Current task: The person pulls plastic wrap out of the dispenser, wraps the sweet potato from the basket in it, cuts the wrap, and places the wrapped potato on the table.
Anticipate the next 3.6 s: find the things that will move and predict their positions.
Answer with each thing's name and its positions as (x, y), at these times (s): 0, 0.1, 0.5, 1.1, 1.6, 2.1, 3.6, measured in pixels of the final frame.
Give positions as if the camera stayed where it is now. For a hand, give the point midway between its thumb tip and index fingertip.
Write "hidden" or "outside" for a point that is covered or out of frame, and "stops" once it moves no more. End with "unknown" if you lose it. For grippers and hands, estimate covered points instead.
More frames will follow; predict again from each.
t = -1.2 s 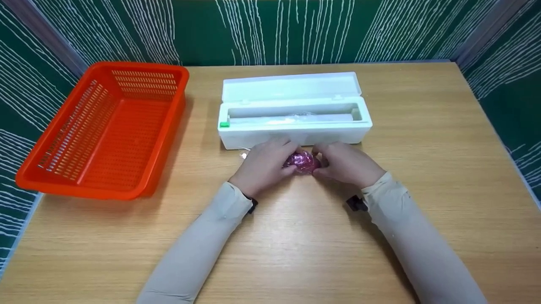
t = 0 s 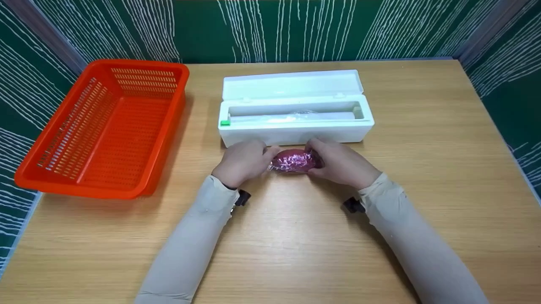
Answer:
left hand: (283, 156) (289, 156) (304, 165) (310, 173) (311, 164) (310, 163) (300, 160)

